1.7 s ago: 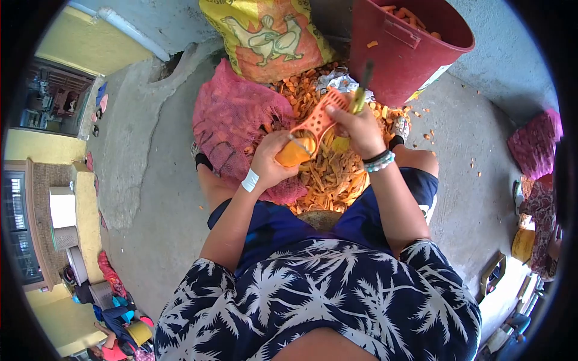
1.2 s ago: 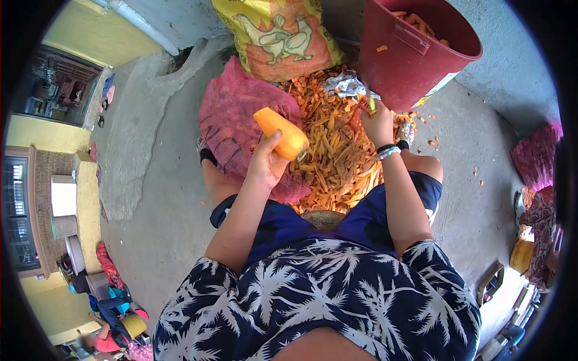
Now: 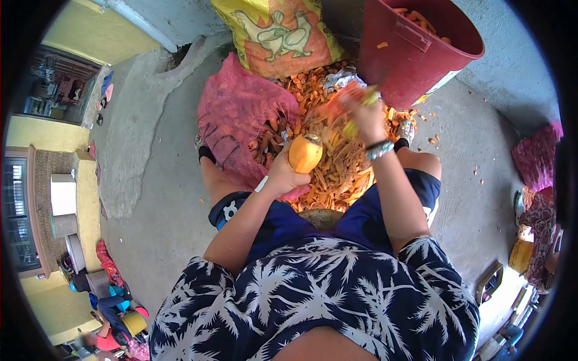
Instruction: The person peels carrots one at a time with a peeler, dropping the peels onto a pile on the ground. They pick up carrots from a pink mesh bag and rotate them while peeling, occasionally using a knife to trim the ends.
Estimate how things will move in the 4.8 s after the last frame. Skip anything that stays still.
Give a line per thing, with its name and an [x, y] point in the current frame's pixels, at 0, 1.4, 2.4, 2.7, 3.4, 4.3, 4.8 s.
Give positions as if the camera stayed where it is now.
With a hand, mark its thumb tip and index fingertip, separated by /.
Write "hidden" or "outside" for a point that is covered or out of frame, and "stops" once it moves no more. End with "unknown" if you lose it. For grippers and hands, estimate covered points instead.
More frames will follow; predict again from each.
orange plastic peeler: [336, 106] [339, 166] [327, 107] [367, 87] [391, 63] [328, 89] [343, 90]
yellow-green utility knife: [366, 104] hidden [368, 106] [397, 97] [404, 87] [343, 76] [361, 79]
thick carrot: [305, 154] [309, 153] [287, 125] [284, 132] hidden hidden hidden
left hand: [311, 175]/[305, 140] [309, 174]/[311, 146] [303, 139]/[292, 122] [298, 146]/[288, 130] [258, 18]/[252, 4] [271, 134]/[267, 126] [246, 128]/[251, 119]
right hand: [345, 95]/[351, 89] [332, 151]/[336, 150] [345, 96]/[346, 96] [383, 84]/[383, 84] [404, 67]/[402, 69] [332, 78]/[334, 68] [346, 80]/[350, 72]

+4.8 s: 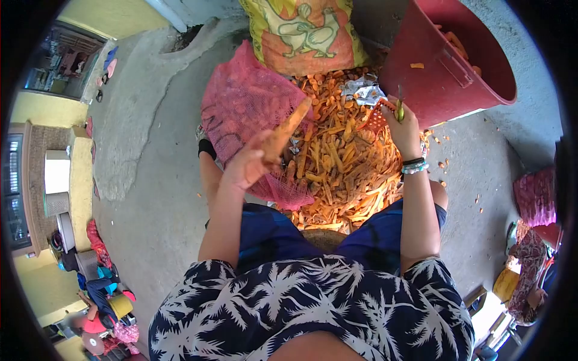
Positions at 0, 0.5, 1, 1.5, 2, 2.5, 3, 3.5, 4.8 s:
orange plastic peeler: [377, 118] [380, 148] [357, 171] [391, 119] [378, 124] [368, 120] [351, 143] [398, 115] [409, 116]
yellow-green utility knife: [399, 110] [414, 130] [391, 145] [412, 133] [406, 132] [400, 123] [387, 132] [420, 124] [432, 131]
long slender carrot: [286, 131] [332, 140] [321, 122] [314, 153] [316, 161] [337, 162] [329, 169] [325, 165] [321, 164]
left hand: [262, 147]/[268, 135] [326, 174]/[322, 149] [283, 120]/[281, 94] [300, 128]/[328, 133] [310, 151]/[323, 159] [346, 183]/[341, 174] [339, 188]/[330, 179] [329, 183]/[325, 183] [312, 169]/[315, 182]
right hand: [383, 108]/[388, 98] [397, 129]/[392, 121] [373, 146]/[365, 141] [406, 116]/[404, 114] [394, 118]/[393, 115] [381, 115]/[387, 113] [360, 136]/[366, 127] [403, 113]/[406, 114] [415, 113]/[417, 118]

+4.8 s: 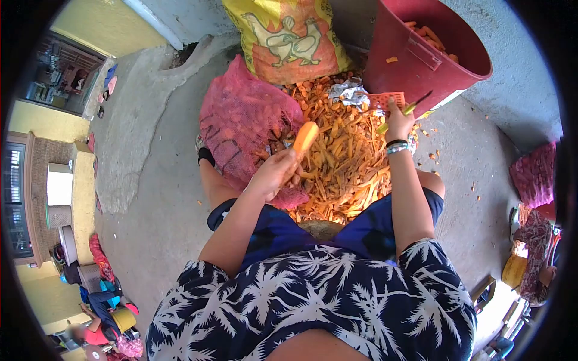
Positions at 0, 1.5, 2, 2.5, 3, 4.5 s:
orange plastic peeler: [383, 101] [348, 116] [336, 127] [357, 106] [379, 102] [348, 116]
yellow-green utility knife: [406, 111] [379, 120] [370, 126] [379, 113] [404, 113] [376, 112]
left hand: [294, 147]/[300, 162] [284, 143]/[302, 153] [287, 146]/[299, 155] [310, 162]/[306, 164] [300, 156]/[306, 164] [307, 156]/[300, 140]
right hand: [388, 97]/[391, 102] [357, 110]/[361, 109] [348, 119]/[352, 114] [361, 104]/[366, 104] [386, 101]/[388, 101] [359, 106]/[360, 110]

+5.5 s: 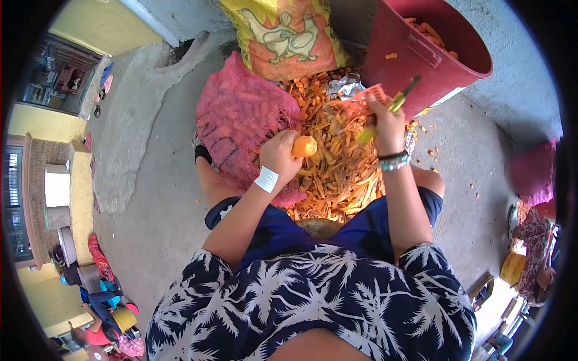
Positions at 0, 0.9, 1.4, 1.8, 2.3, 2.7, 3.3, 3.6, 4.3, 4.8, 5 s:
orange plastic peeler: [359, 104] [336, 122] [334, 123] [382, 97] [364, 111] [373, 110] [353, 114] [336, 123] [350, 110] [378, 100] [389, 99]
yellow-green utility knife: [391, 108] [378, 121] [377, 123] [410, 105] [389, 107] [399, 117] [383, 115] [369, 114] [381, 111] [400, 105] [412, 109]
long slender carrot: [303, 147] [304, 139] [305, 140] [303, 140] [295, 143] [281, 130] [294, 143] [303, 140] [315, 145] [317, 144] [308, 141]
left hand: [300, 149]/[297, 138] [307, 142]/[300, 133] [315, 147]/[307, 140] [317, 149]/[307, 140] [311, 146]/[299, 141] [267, 129]/[266, 130] [304, 159]/[303, 143] [313, 161]/[311, 148] [315, 170]/[315, 145] [311, 167]/[309, 146] [305, 157]/[306, 150]
right hand: [369, 100]/[370, 101] [353, 111]/[354, 109] [355, 112]/[357, 104] [393, 93]/[393, 93] [372, 102]/[377, 99] [382, 105]/[383, 105] [365, 106]/[366, 109] [348, 112]/[351, 111] [363, 104]/[369, 101] [379, 97]/[385, 95] [394, 95]/[399, 95]

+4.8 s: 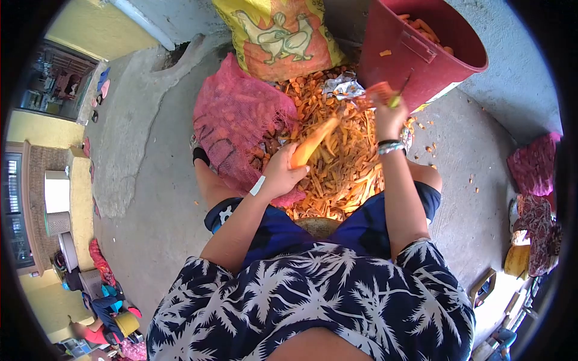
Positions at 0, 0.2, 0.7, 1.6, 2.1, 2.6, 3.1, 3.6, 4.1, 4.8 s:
orange plastic peeler: [373, 97] [384, 95] [339, 115] [360, 102] [381, 94] [378, 97] [358, 109] [337, 157] [340, 127] [353, 116]
yellow-green utility knife: [395, 101] [407, 105] [371, 112] [390, 110] [400, 100] [404, 102] [385, 114] [344, 136] [369, 109] [372, 116]
long slender carrot: [312, 143] [303, 139] [307, 149] [304, 138] [313, 142] [312, 145] [307, 148] [296, 139] [270, 131] [291, 144]
left hand: [308, 165]/[305, 145] [301, 155]/[302, 148] [311, 171]/[310, 157] [306, 162]/[301, 142] [314, 167]/[311, 151] [300, 165]/[297, 144] [302, 165]/[296, 147] [300, 158]/[297, 152] [267, 130]/[281, 136] [291, 145]/[295, 142]
right hand: [373, 94]/[380, 91] [389, 92]/[394, 92] [349, 105]/[355, 102] [371, 98]/[373, 98] [379, 94]/[387, 92] [382, 94]/[386, 94] [367, 105]/[371, 103] [330, 141]/[337, 139] [347, 109]/[346, 110] [367, 101]/[359, 99]

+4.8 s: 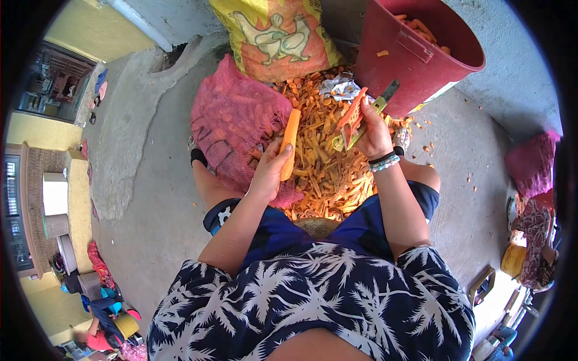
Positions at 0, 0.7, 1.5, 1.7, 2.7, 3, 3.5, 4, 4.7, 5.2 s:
orange plastic peeler: [350, 116] [346, 108] [334, 109] [395, 89] [392, 73] [363, 70] [347, 65] [340, 69] [340, 66] [323, 102]
yellow-green utility knife: [369, 116] [358, 131] [364, 108] [417, 109] [404, 98] [377, 91] [359, 80] [350, 78] [355, 79] [353, 98]
pink mesh bag: [238, 125] [238, 125] [238, 125] [238, 125] [238, 125] [238, 125] [240, 106] [240, 111] [236, 124] [236, 124]
left hand: [289, 146]/[293, 142] [286, 145]/[295, 145] [274, 136]/[295, 142] [271, 136]/[297, 144] [283, 59]/[267, 47] [269, 161]/[269, 161] [242, 91]/[241, 96] [259, 106]/[256, 104] [257, 149]/[252, 144] [268, 103]/[286, 107]
right hand: [364, 101]/[356, 99] [354, 110]/[351, 110] [347, 104]/[352, 100] [409, 92]/[412, 94] [403, 80]/[403, 81] [374, 74]/[374, 73] [356, 66]/[357, 65] [350, 67]/[349, 65] [349, 66]/[351, 66] [332, 96]/[335, 90]

